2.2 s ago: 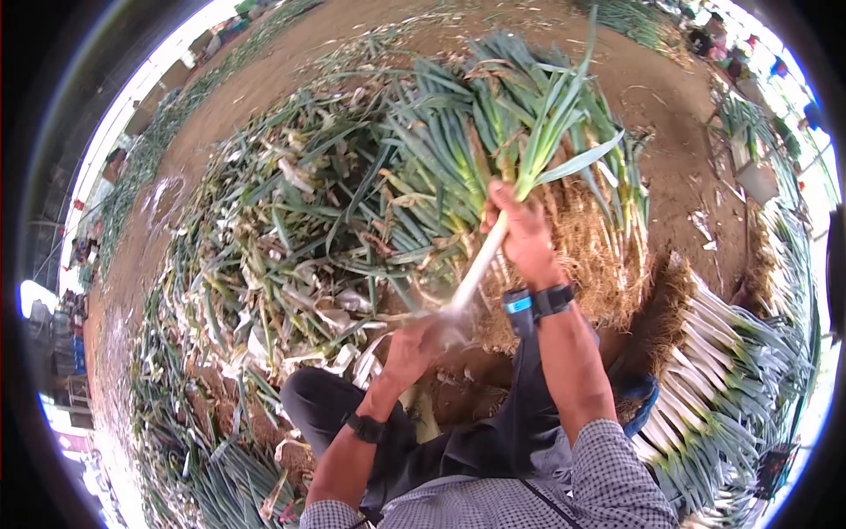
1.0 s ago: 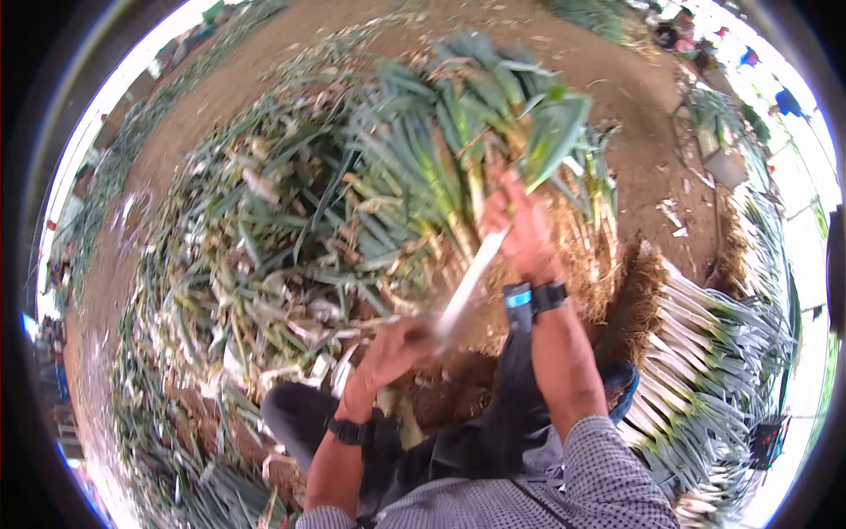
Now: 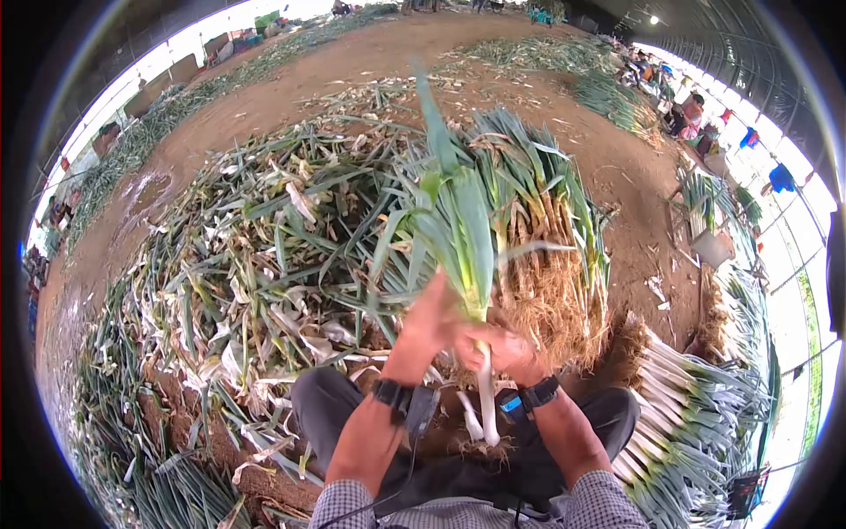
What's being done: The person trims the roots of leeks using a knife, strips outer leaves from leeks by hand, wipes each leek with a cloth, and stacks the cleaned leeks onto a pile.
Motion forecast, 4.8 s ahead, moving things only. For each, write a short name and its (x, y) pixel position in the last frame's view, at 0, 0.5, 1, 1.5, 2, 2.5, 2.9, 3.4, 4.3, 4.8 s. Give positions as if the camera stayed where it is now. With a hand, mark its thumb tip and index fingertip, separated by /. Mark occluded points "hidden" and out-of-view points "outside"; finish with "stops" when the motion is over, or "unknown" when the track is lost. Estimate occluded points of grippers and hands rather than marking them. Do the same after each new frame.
leek with white stalk and green leaves: (476, 311) (462, 304) (415, 314) (615, 344) (780, 387) (691, 428) (673, 441) (673, 441) hidden hidden
left hand: (435, 267)/(472, 276) (415, 290)/(426, 293) (373, 284)/(395, 283) (421, 259)/(444, 257) (566, 341)/(568, 346) (486, 343)/(489, 347) (480, 351)/(482, 356) (454, 350)/(458, 355) (471, 358)/(476, 362) (453, 355)/(458, 363)
right hand: (468, 326)/(451, 323) (453, 317)/(458, 288) (483, 400)/(487, 393) (582, 407)/(577, 398) (742, 438)/(736, 436) (657, 410)/(650, 417) (638, 418)/(631, 421) (626, 418)/(623, 419) (632, 348)/(631, 349) (549, 249)/(548, 253)

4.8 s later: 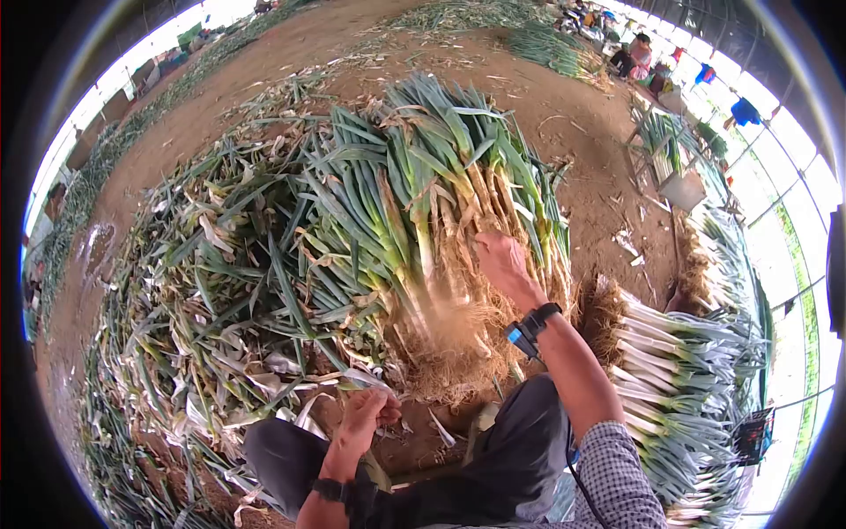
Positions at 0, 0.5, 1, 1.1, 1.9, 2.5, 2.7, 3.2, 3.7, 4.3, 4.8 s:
leek with white stalk and green leaves: (469, 205) (438, 207) (395, 137) (398, 134) (478, 193) (448, 211) (431, 232) (306, 362) (236, 353) (254, 324) (247, 361)
long green outer leek leaf: hidden hidden hidden hidden hidden hidden hidden hidden (281, 256) (298, 230) (278, 262)
left hand: (381, 392)/(390, 397) (386, 392)/(394, 390) (399, 335)/(409, 337) (413, 330)/(423, 333) (487, 285)/(455, 273) (433, 256)/(440, 258) (414, 296)/(419, 307) (311, 464)/(288, 458) (260, 381)/(280, 376) (301, 410)/(317, 416) (290, 413)/(288, 401)
right hand: (477, 242)/(478, 246) (442, 230)/(458, 227) (435, 156)/(445, 167) (461, 171)/(471, 182) (507, 248)/(516, 232) (503, 264)/(504, 247) (503, 260)/(504, 240) (340, 306)/(335, 323) (258, 333)/(262, 327) (270, 305)/(278, 303) (259, 323)/(271, 316)

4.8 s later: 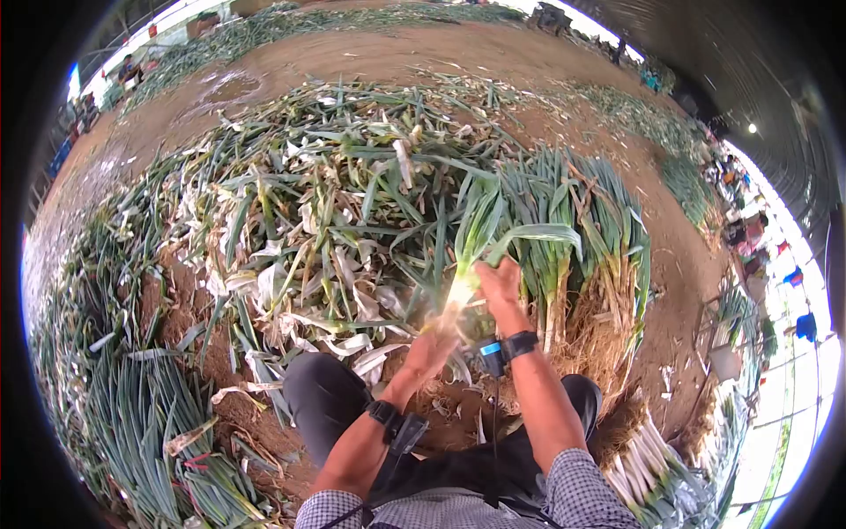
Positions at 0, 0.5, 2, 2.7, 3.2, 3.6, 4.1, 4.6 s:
leek with white stalk and green leaves: (464, 280) (446, 272) (563, 283) (551, 280) (554, 279) (565, 279) (588, 278) (575, 277)
long green outer leek leaf: (529, 234) (342, 223) hidden hidden hidden hidden hidden hidden
left hand: (456, 340)/(454, 331) (453, 331)/(460, 344) (506, 331)/(505, 342) (485, 330)/(481, 327) (463, 310)/(461, 317) (445, 312)/(441, 310) (477, 310)/(474, 286) (491, 343)/(485, 320)
right hand: (478, 261)/(484, 262) (410, 212)/(410, 191) (586, 265)/(574, 263) (573, 254)/(565, 254) (579, 253)/(572, 254) (589, 259)/(583, 257) (610, 258)/(600, 259) (580, 252)/(569, 257)

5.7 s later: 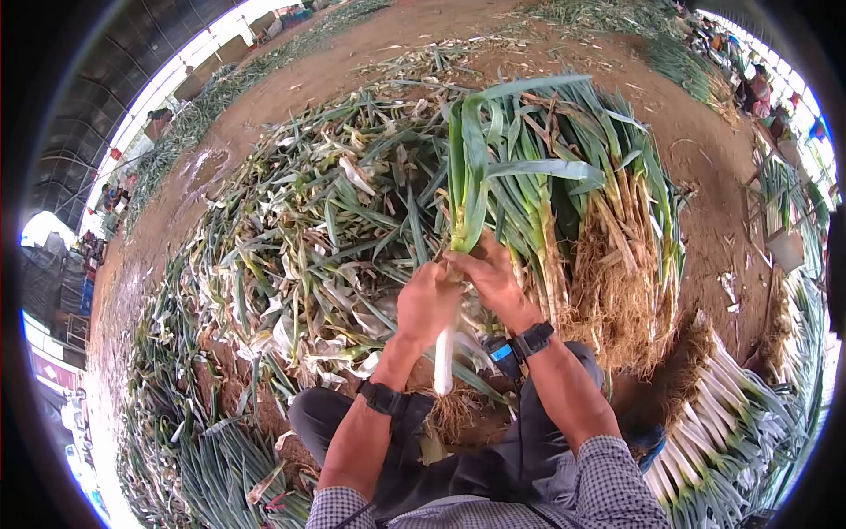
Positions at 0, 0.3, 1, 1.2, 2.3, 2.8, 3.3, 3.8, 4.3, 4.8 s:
leek with white stalk and green leaves: (457, 259) (459, 272) (511, 228) (494, 226) (484, 245) (443, 249) (447, 248) (499, 263) (493, 244) (448, 240)
pale strip of leek skin: hidden hidden (234, 294) (298, 294) hidden hidden hidden hidden hidden hidden
left hand: (457, 286)/(441, 280) (460, 296)/(444, 294) (215, 316)/(206, 310) (316, 346)/(306, 327) (444, 385)/(445, 368) (432, 383)/(435, 383) (405, 379)/(416, 376) (425, 367)/(436, 368) (422, 369)/(413, 352) (405, 374)/(421, 360)
right hand: (454, 254)/(455, 247) (458, 249)/(457, 246) (514, 206)/(513, 204) (505, 203)/(500, 203) (472, 239)/(470, 232) (447, 226)/(441, 228) (448, 231)/(437, 220) (503, 219)/(499, 226) (493, 211)/(489, 219) (457, 232)/(448, 214)

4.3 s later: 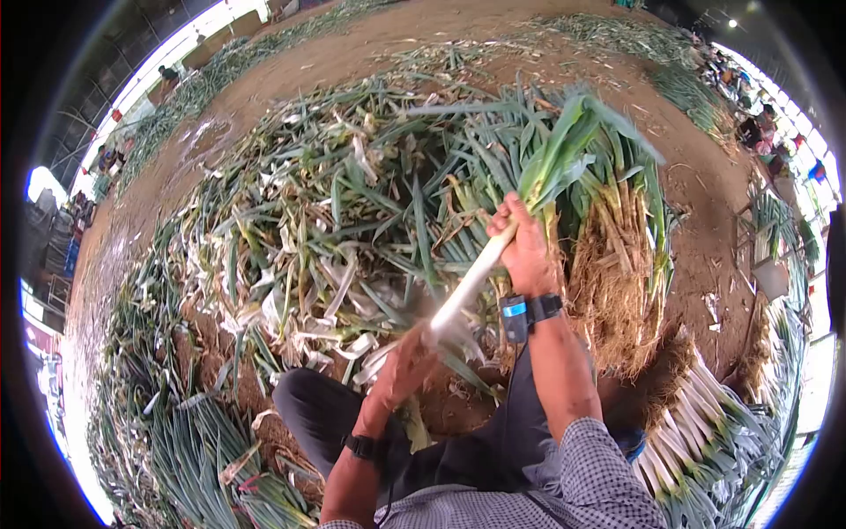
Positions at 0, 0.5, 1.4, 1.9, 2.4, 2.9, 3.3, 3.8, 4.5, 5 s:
leek with white stalk and green leaves: (512, 227) (470, 219) (524, 202) (477, 202) (474, 246) (472, 278) (470, 287) (472, 297) (417, 292) (425, 292)
blue cloth: (633, 444) (633, 444) (633, 444) (633, 444) (633, 444) (633, 444) (648, 434) (676, 318) (423, 299) (417, 222)
left hand: (428, 345)/(419, 328) (413, 348)/(428, 336) (401, 350)/(399, 346) (457, 341)/(455, 319) (464, 314)/(466, 285) (478, 308)/(477, 294) (484, 319)/(480, 297) (487, 342)/(488, 325) (437, 334)/(436, 320) (442, 336)/(446, 321)
right hand: (516, 197)/(509, 205) (480, 212)/(472, 195) (524, 194)/(529, 185) (475, 207)/(476, 192) (485, 283)/(477, 263) (644, 453)/(648, 459) (650, 451)/(651, 447) (687, 295)/(690, 284) (421, 255)/(421, 253) (441, 197)/(451, 194)

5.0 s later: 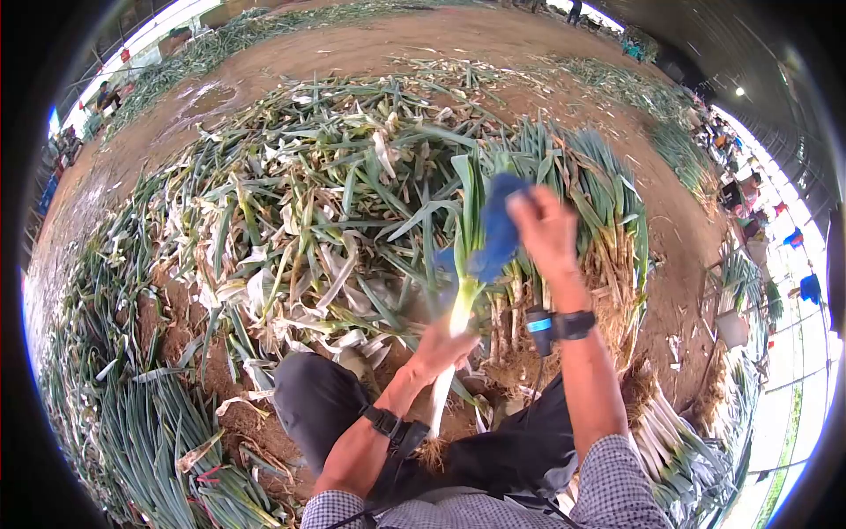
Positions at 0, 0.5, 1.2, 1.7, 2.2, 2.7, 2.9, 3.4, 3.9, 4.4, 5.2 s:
leek with white stalk and green leaves: (465, 294) (449, 285) (479, 303) (425, 309) (447, 307) (469, 324) (489, 342) (507, 334) (569, 289) (546, 288) (582, 271)
blue cloth: (498, 227) (503, 281) (513, 270) (453, 209) (477, 225) (475, 245) (542, 231) (605, 287) (629, 291) stops
left hand: (479, 337)/(479, 324) (471, 328)/(469, 315) (486, 353)/(493, 335) (440, 331)/(450, 318) (465, 333)/(463, 317) (478, 355)/(477, 345) (491, 369)/(491, 351) (505, 366)/(501, 333) (485, 347)/(485, 348) (529, 310)/(519, 298) (530, 328)/(520, 315)
right hand: (511, 210)/(517, 209) (517, 272)/(521, 279) (524, 252)/(517, 247) (461, 198)/(460, 189) (484, 222)/(476, 217) (493, 225)/(491, 222) (555, 213)/(551, 208) (611, 300)/(612, 290) (590, 263)/(577, 257) (570, 266)/(564, 261) (598, 251)/(594, 246)

